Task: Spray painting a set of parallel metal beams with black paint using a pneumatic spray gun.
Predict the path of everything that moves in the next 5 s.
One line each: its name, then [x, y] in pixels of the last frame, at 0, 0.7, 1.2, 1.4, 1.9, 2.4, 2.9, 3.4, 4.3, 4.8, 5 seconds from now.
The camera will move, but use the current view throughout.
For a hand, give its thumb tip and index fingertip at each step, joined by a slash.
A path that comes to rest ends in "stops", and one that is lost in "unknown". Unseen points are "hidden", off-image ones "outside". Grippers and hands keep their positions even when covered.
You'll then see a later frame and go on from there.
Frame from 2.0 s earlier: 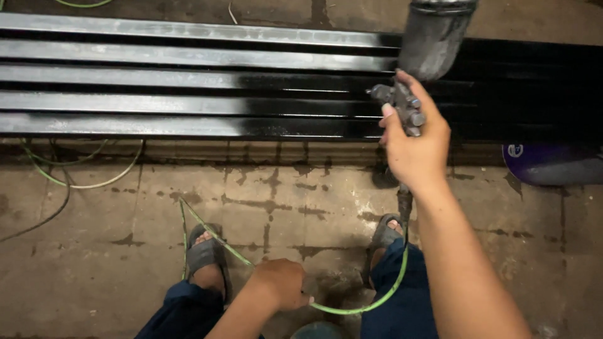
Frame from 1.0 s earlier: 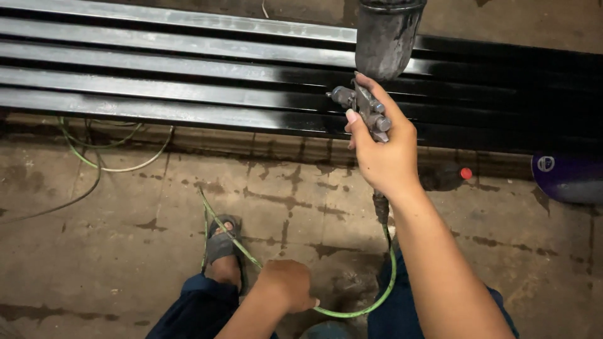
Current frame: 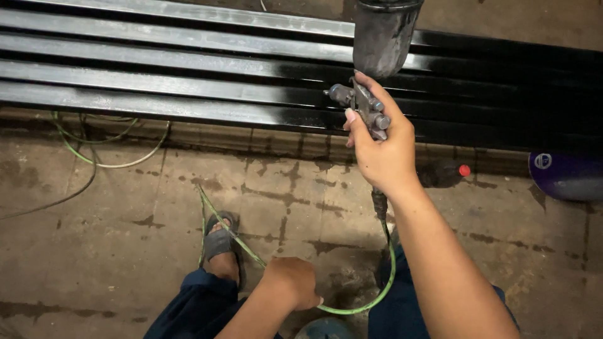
gray pneumatic spray gun: [366, 98] [453, 90] [480, 91] [471, 90] [432, 89] [387, 90] [352, 89] [334, 86] [426, 76] [520, 69] [517, 84]
green air hose: [326, 309] [336, 301] [349, 289] [347, 290] [337, 294] [331, 298] [333, 299] [329, 297] [301, 272] [304, 257] [308, 271]
left hand: [323, 303]/[294, 302] [331, 297]/[303, 296] [343, 287]/[314, 283] [339, 288]/[313, 284] [330, 289]/[310, 279] [324, 295]/[302, 286] [327, 299]/[301, 292] [324, 299]/[298, 293] [295, 254]/[281, 243] [303, 242]/[282, 240] [303, 242]/[280, 257]
right hand: [351, 112]/[356, 77] [436, 98]/[454, 67] [465, 98]/[482, 66] [455, 100]/[470, 66] [417, 100]/[429, 63] [372, 102]/[380, 67] [341, 105]/[347, 67] [324, 101]/[328, 62] [408, 91]/[423, 51] [502, 74]/[513, 44] [497, 87]/[510, 62]

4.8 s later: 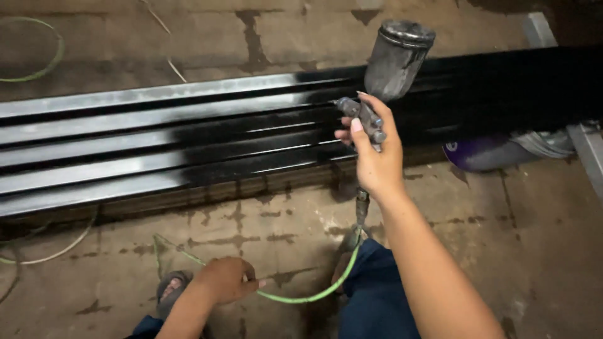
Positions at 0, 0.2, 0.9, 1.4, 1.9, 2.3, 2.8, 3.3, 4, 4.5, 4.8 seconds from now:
gray pneumatic spray gun: [369, 113] [380, 121] [369, 118] [320, 121] [276, 127] [309, 121] [367, 105] [326, 110] [272, 122] [267, 122] [279, 118]
green air hose: [271, 297] [270, 308] [290, 311] [284, 310] [274, 315] [286, 311] [298, 303] [294, 306] [291, 311] stops
left hand: [265, 282]/[251, 285] [264, 282]/[242, 300] [284, 287]/[258, 303] [280, 291]/[256, 306] [268, 298]/[246, 306] [281, 292]/[255, 305] [294, 283]/[268, 299] [289, 286]/[265, 302] [286, 293]/[259, 305] stops
right hand: [356, 120]/[361, 97] [367, 126]/[371, 106] [361, 123]/[358, 102] [311, 129]/[308, 107] [268, 135]/[262, 115] [301, 130]/[297, 108] [357, 110]/[356, 88] [316, 115]/[313, 95] [264, 129]/[258, 110] [258, 128]/[251, 108] [268, 124]/[264, 104]

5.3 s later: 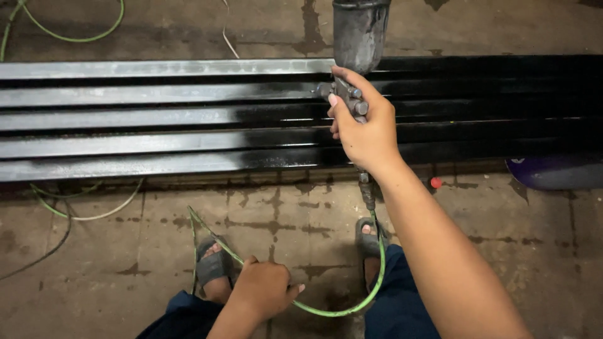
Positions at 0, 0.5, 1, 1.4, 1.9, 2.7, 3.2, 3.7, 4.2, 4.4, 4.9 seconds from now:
gray pneumatic spray gun: [347, 91] [377, 92] [408, 89] [433, 88] [455, 89] [422, 83] [366, 86] [326, 86] [299, 87] [295, 86] [306, 87]
green air hose: [305, 308] [312, 303] [321, 300] [325, 296] [329, 295] [331, 306] [324, 311] [317, 315] stops
left hand: [304, 289]/[273, 298] [308, 286]/[279, 294] [314, 285]/[302, 276] [317, 286]/[306, 277] [321, 289]/[311, 273] [323, 298]/[307, 279] [313, 307]/[296, 290] [308, 309]/[289, 291] [304, 311]/[275, 309] [304, 311]/[281, 304] [305, 309]/[282, 297]
right hand: [333, 97]/[331, 70] [363, 97]/[363, 71] [393, 92]/[396, 66] [421, 91]/[424, 64] [443, 88]/[444, 63] [407, 84]/[406, 59] [353, 89]/[346, 64] [314, 91]/[307, 65] [288, 93]/[279, 65] [284, 92]/[276, 63] [294, 91]/[288, 66]

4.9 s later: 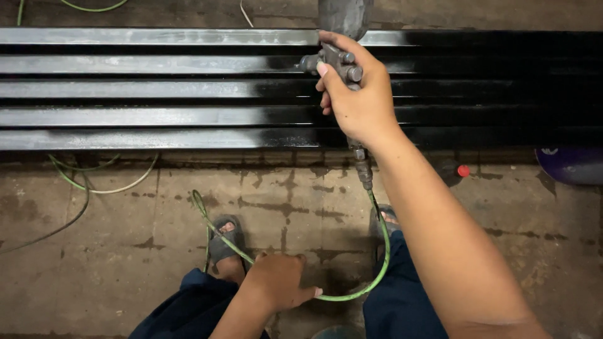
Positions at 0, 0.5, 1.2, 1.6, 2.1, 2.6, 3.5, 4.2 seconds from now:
gray pneumatic spray gun: [336, 60] [367, 63] [401, 65] [417, 66] [444, 69] [468, 69] [515, 82] [469, 73]
green air hose: [328, 299] [329, 297] [337, 296] [339, 295] [343, 293] [346, 291] [354, 289] [342, 288]
left hand: [320, 293]/[297, 280] [324, 289]/[303, 275] [332, 287]/[303, 285] [334, 287]/[313, 274] [336, 285]/[321, 261] [340, 283]/[324, 260] [344, 282]/[327, 263] [334, 277]/[320, 257]
right hand: [323, 65]/[318, 36] [353, 67]/[349, 38] [386, 69]/[384, 39] [402, 70]/[401, 40] [427, 71]/[429, 40] [450, 73]/[456, 40] [500, 81]/[504, 54] [455, 75]/[456, 46]

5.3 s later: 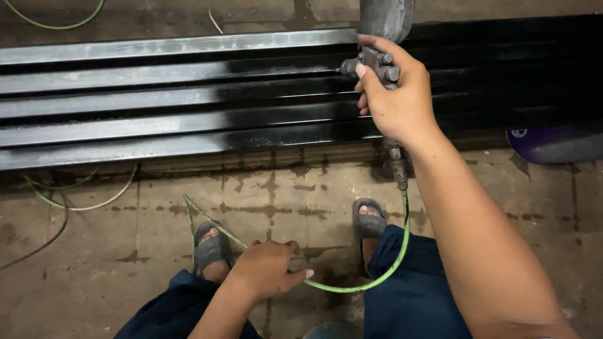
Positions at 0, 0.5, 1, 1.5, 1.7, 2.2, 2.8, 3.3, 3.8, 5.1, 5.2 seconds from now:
gray pneumatic spray gun: [375, 62] [351, 64] [331, 67] [301, 70] [291, 71] [270, 75] [293, 65] [320, 62] [350, 63] [478, 59] [489, 52]
green air hose: [318, 285] [313, 288] [308, 291] [306, 293] [305, 293] [302, 295] [301, 294] [305, 294] [310, 291] [331, 278] [330, 272]
left hand: [309, 273]/[297, 254] [306, 274]/[292, 255] [303, 276]/[288, 255] [300, 282]/[287, 257] [298, 282]/[284, 258] [296, 285]/[278, 269] [295, 285]/[274, 273] [297, 283]/[283, 260] [303, 281]/[288, 263] [321, 274]/[307, 251] [320, 275]/[307, 252]
right hand: [363, 67]/[357, 39] [339, 70]/[334, 42] [319, 72]/[310, 44] [291, 77]/[280, 48] [280, 78]/[270, 48] [259, 82]/[246, 53] [280, 70]/[271, 42] [309, 69]/[301, 39] [337, 68]/[331, 39] [466, 53]/[471, 31] [482, 45]/[483, 26]

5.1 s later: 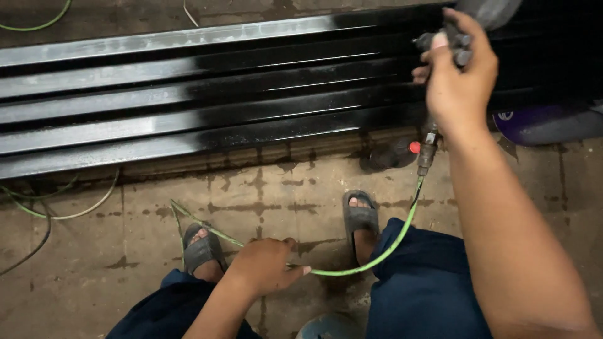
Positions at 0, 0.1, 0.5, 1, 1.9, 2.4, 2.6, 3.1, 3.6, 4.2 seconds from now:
gray pneumatic spray gun: [454, 41] [464, 34] [415, 33] [315, 42] [247, 57] [263, 59] [287, 58] [356, 59] [452, 68] [412, 82]
green air hose: [318, 273] [317, 268] [316, 271] [300, 279] [292, 285] [293, 287] [297, 287] [314, 284] [322, 289] [316, 292]
left hand: [308, 271]/[294, 248] [307, 271]/[294, 249] [306, 272]/[294, 251] [288, 278]/[277, 257] [282, 283]/[265, 270] [281, 283]/[269, 262] [286, 281]/[273, 266] [303, 278]/[291, 256] [312, 284]/[303, 253] [307, 283]/[283, 273]
right hand: [441, 37]/[446, 13] [456, 27]/[457, 6] [401, 32]/[401, 9] [301, 47]/[291, 18] [234, 65]/[220, 37] [248, 64]/[236, 37] [273, 64]/[263, 36] [342, 63]/[334, 37] [437, 69]/[440, 42] [395, 81]/[395, 54]

